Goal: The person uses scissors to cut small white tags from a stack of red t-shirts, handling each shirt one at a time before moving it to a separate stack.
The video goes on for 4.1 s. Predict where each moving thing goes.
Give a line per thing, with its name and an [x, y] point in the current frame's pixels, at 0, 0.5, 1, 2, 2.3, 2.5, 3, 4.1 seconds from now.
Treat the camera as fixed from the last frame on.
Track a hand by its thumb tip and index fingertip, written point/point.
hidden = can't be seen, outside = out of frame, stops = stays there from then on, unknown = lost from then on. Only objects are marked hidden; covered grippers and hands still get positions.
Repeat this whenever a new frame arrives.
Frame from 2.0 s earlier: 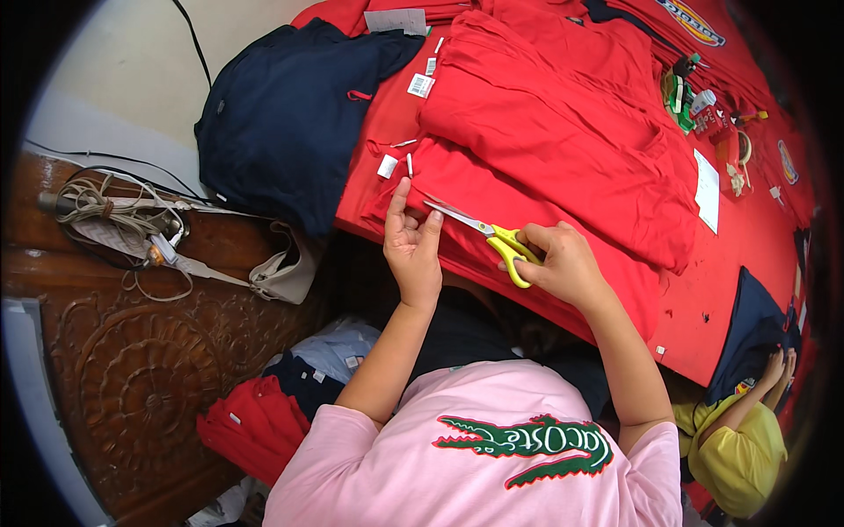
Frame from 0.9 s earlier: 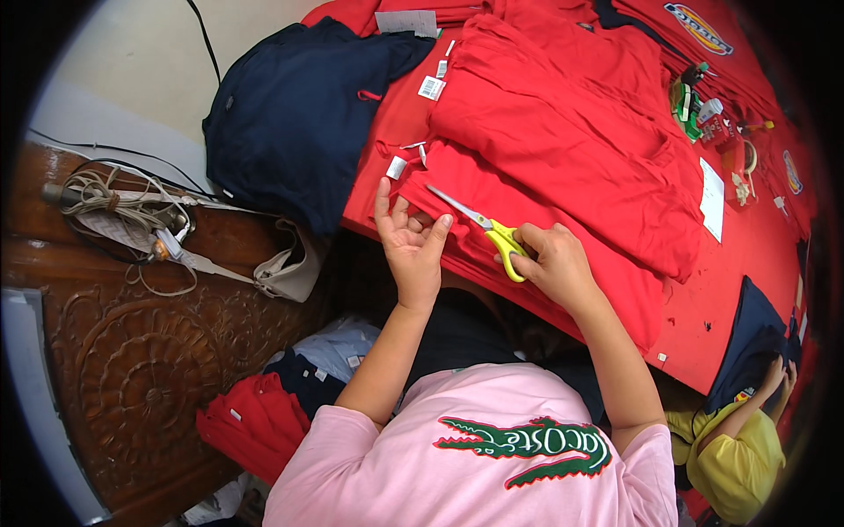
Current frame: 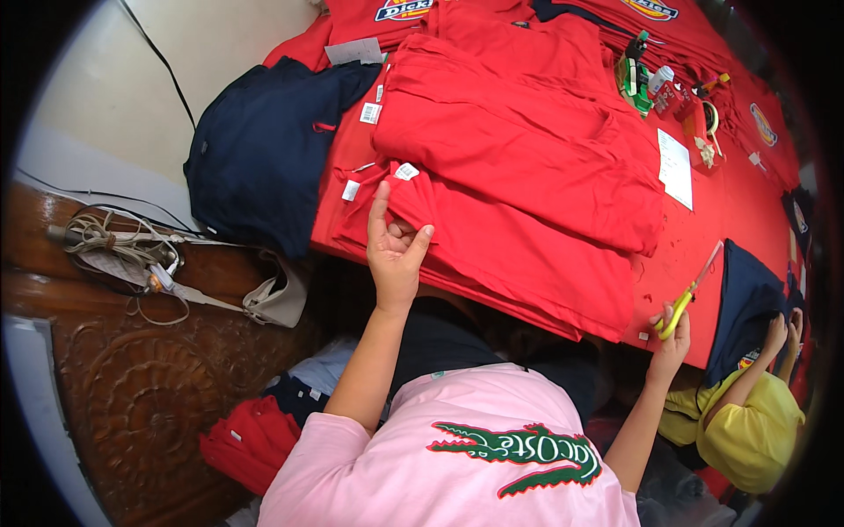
yellow-handled scissors: [691, 291] [503, 231] [473, 212] [475, 213] [465, 211] [467, 207] [699, 292] [675, 316]
red t-shirt: [517, 250] [505, 248] [487, 249] [489, 259] [485, 266] [488, 266] [478, 243] [486, 239]
left hand: [430, 228]/[384, 184] [441, 207]/[393, 166] [439, 212]/[367, 170] [445, 217]/[371, 172] [449, 222]/[375, 175] [442, 221]/[371, 176] [337, 258]/[332, 244] [391, 217]/[327, 189]
right hand: [669, 309]/[664, 305] [529, 265]/[540, 248] [497, 245]/[509, 225] [497, 244]/[512, 231] [488, 243]/[504, 230] [494, 236]/[506, 230] [683, 307]/[679, 298] [651, 340]/[659, 329]

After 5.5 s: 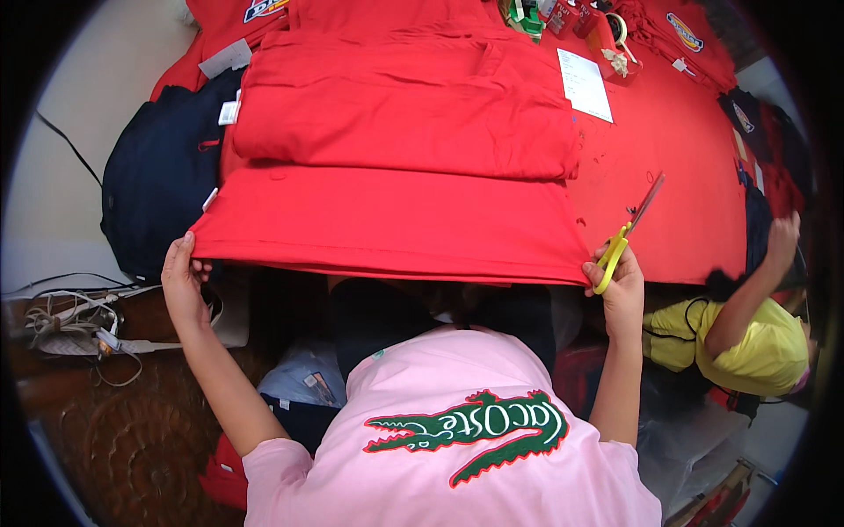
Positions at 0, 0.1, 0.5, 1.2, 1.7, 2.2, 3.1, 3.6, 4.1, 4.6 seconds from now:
yellow-handled scissors: [625, 233] [647, 211] [603, 28] [560, 245] [679, 241] [561, 155] [573, 219] [550, 253] [591, 249] [535, 202]
red t-shirt: [396, 221] [403, 220] [421, 67] [411, 81] stops
left hand: [188, 230]/[198, 236] [183, 205]/[198, 208] [295, 20]/[292, 15] [380, 256]/[385, 228] [346, 250]/[349, 240] [307, 227]/[305, 215] [373, 285]/[374, 255] [237, 259]/[236, 250] [244, 240]/[244, 246] [259, 265]/[252, 254]
right hand: [588, 259]/[600, 246] [605, 235]/[614, 222] [549, 34]/[566, 23] [541, 251]/[559, 242] [631, 257]/[640, 248] [547, 186]/[560, 174] [550, 252]/[546, 247] [523, 287]/[534, 279] [567, 282]/[575, 270] [526, 236]/[522, 218]

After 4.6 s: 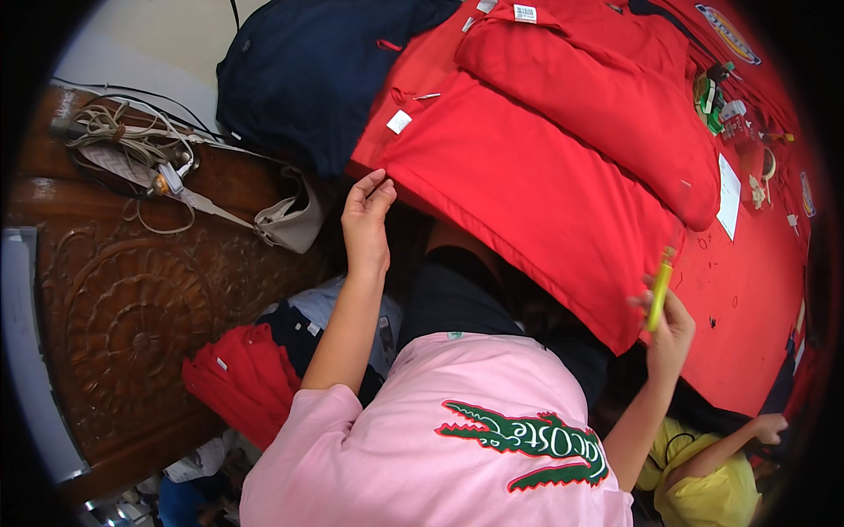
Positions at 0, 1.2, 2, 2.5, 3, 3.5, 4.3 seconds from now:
yellow-handled scissors: [663, 273] [480, 196] [468, 186] [498, 175] [494, 180] [707, 236] [671, 337]
red t-shirt: [541, 198] [551, 185] [552, 185] [554, 182] [556, 182] [530, 205] [523, 203]
left hand: [387, 186]/[382, 172] [443, 185]/[402, 138] [439, 176]/[392, 128] [452, 183]/[383, 125] [462, 189]/[392, 124] [371, 160]/[360, 135] [355, 150]/[355, 146]
right hand: [644, 297]/[645, 279] [506, 237]/[520, 214] [491, 225]/[511, 210] [509, 215]/[527, 201] [520, 213]/[533, 193] [677, 258]/[677, 266] [634, 352]/[641, 350]

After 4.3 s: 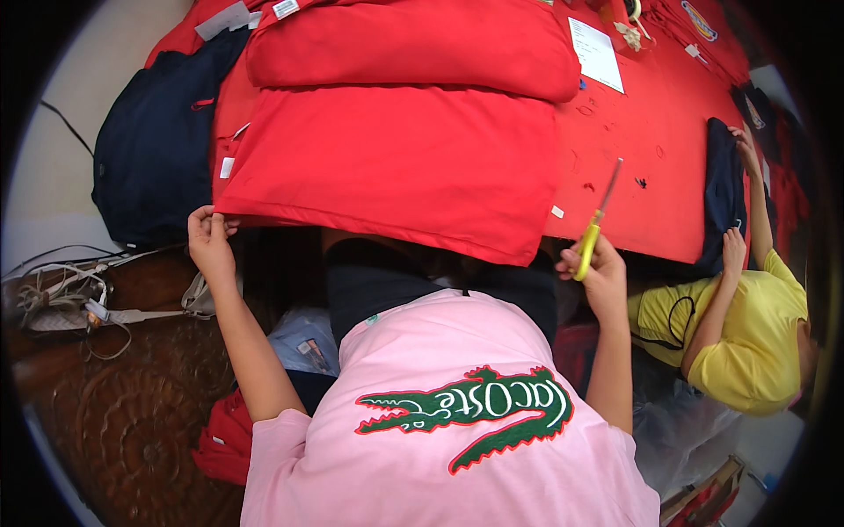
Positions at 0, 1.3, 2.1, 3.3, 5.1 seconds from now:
yellow-handled scissors: [596, 221] [623, 113] [549, 226] [604, 194] [350, 161]
red t-shirt: [393, 169] [409, 49] stops
red t-shirt: hidden [398, 158] [385, 165] [416, 162] [414, 154]
left hand: [216, 209]/[216, 205] [335, 158]/[342, 135] [258, 225]/[269, 213] [260, 186]/[249, 179] [286, 166]/[265, 151]
right hand: [563, 255]/[570, 250] [583, 143]/[591, 133] [588, 237]/[587, 219] [586, 218]/[590, 225] [392, 183]/[399, 164]

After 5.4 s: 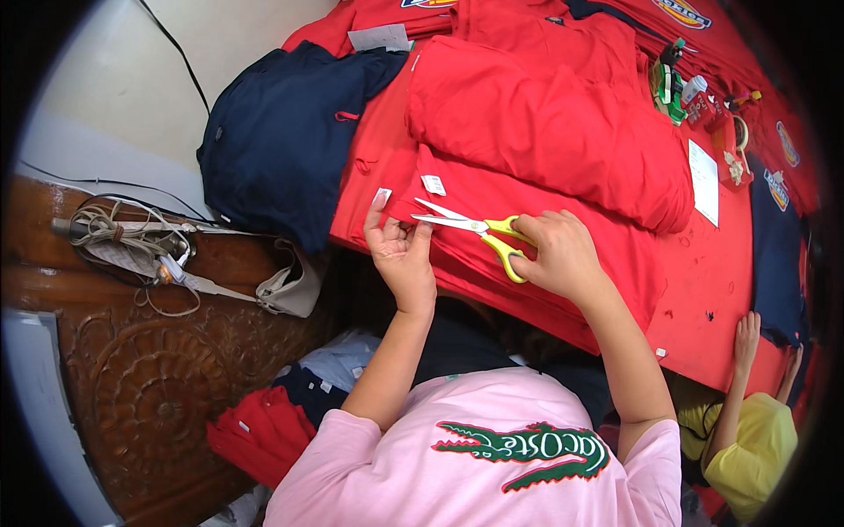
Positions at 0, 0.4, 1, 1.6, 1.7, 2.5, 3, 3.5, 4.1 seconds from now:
yellow-handled scissors: [481, 228] [467, 220] [480, 224] [582, 200] [664, 218] [670, 313] [784, 233] [586, 324] [673, 328]
red t-shirt: [534, 240] [535, 241] [538, 242] [514, 235] [510, 237] [506, 248] [544, 130] stops
left hand: [429, 218]/[383, 191] [441, 222]/[365, 194] [450, 223]/[370, 188] [408, 228]/[371, 200] [392, 227]/[367, 201] [326, 228]/[338, 225] [387, 19]/outside [419, 283]/[420, 251] [356, 254]/[355, 237]
right hand: [517, 256]/[523, 234] [506, 245]/[508, 222] [507, 250]/[516, 238] [571, 221]/[576, 235] [640, 237]/[637, 254] [641, 338]/[650, 332] [735, 211]/[744, 204] [610, 338]/[612, 319] [652, 358]/[654, 347]

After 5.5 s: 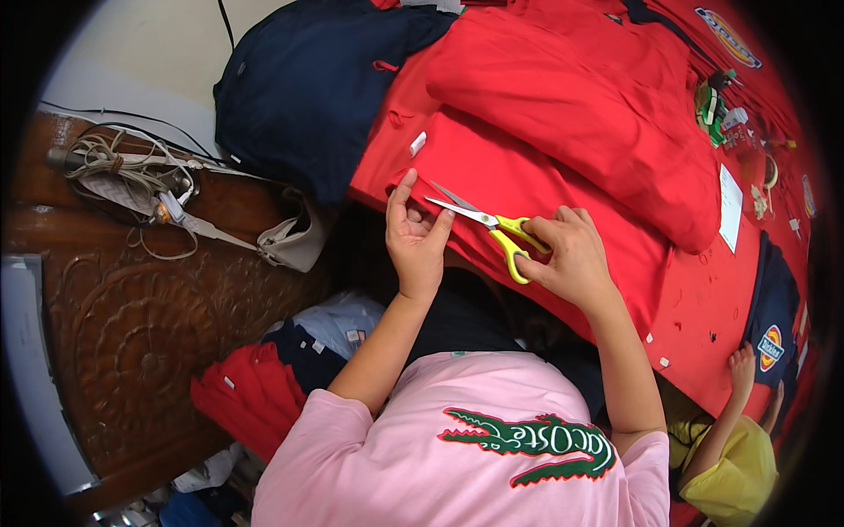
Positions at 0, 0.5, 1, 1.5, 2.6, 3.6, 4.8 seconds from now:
yellow-handled scissors: [493, 223] [484, 217] [475, 206] [477, 198] [503, 194] [491, 192] [715, 299]
red t-shirt: [541, 211] [541, 209] [541, 208] [542, 205] [553, 214] [551, 214] [528, 225]
left hand: [450, 209]/[411, 170] [453, 210]/[408, 164] [453, 206]/[405, 157] [455, 204]/[398, 152] [446, 178]/[412, 144] [465, 188]/[396, 141] [357, 224]/[337, 207]
right hand: [523, 257]/[531, 232] [512, 253]/[523, 233] [505, 246]/[519, 228] [501, 237]/[517, 221] [529, 234]/[541, 215] [521, 232]/[530, 206] [699, 322]/[696, 316]

